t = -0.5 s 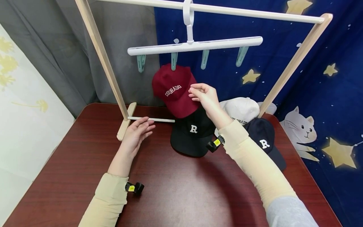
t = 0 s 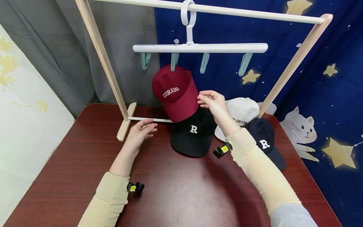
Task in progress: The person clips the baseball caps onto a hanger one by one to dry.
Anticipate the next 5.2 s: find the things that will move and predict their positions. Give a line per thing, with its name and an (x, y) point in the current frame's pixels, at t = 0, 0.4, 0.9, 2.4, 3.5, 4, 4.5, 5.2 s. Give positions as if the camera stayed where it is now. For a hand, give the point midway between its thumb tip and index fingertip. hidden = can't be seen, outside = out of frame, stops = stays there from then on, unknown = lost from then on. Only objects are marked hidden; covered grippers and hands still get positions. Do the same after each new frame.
left hand: (150, 123) (153, 123) (157, 123) (164, 125) (169, 130) (170, 132) (169, 135) (172, 137)
right hand: (196, 94) (203, 99) (211, 107) (215, 129) (209, 134) (208, 135) (208, 137) (208, 138)

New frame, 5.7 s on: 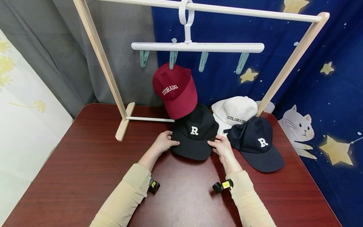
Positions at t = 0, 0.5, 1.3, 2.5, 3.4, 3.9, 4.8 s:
black baseball cap with white R: (194, 132) (196, 133) (199, 132) (208, 130) (219, 126) (224, 125) (220, 119)
left hand: (174, 139) (174, 139) (177, 138) (184, 135) (191, 132) (195, 131) (190, 127)
right hand: (209, 140) (211, 140) (213, 140) (224, 137) (235, 132) (240, 130) (237, 122)

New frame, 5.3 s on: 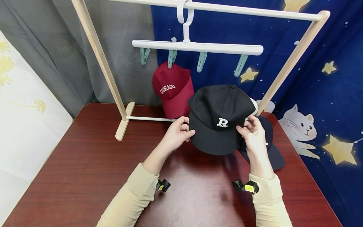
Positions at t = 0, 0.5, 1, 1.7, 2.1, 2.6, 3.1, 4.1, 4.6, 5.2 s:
black baseball cap with white R: (220, 119) (216, 117) (212, 115) (205, 111) (204, 111) (202, 109) (200, 108) stops
left hand: (190, 129) (187, 127) (183, 124) (177, 121) (177, 120) (175, 118) stops
right hand: (239, 122) (234, 119) (229, 116) (224, 113) (221, 111) (218, 110) (216, 109) (218, 107) (225, 99) (224, 82)

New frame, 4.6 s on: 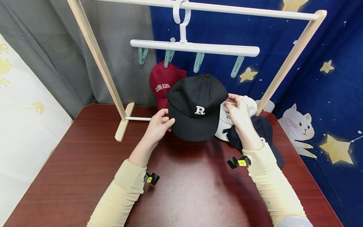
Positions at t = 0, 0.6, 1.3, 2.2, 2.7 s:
right hand: (223, 99) (222, 83) (210, 68) (201, 59) (200, 54)

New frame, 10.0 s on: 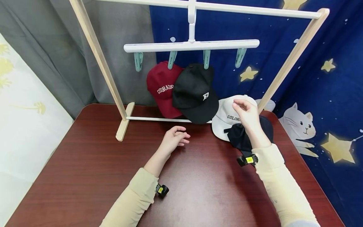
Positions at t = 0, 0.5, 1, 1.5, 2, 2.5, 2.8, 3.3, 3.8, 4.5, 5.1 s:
left hand: (183, 132) (189, 134) (195, 134) (205, 136) (218, 142) (228, 147) (231, 149) (236, 152) (239, 152) (240, 149) (239, 148)
right hand: (231, 102) (242, 112) (258, 119) (268, 129) (273, 135) (276, 139) (277, 141) (277, 144) (275, 145) stops

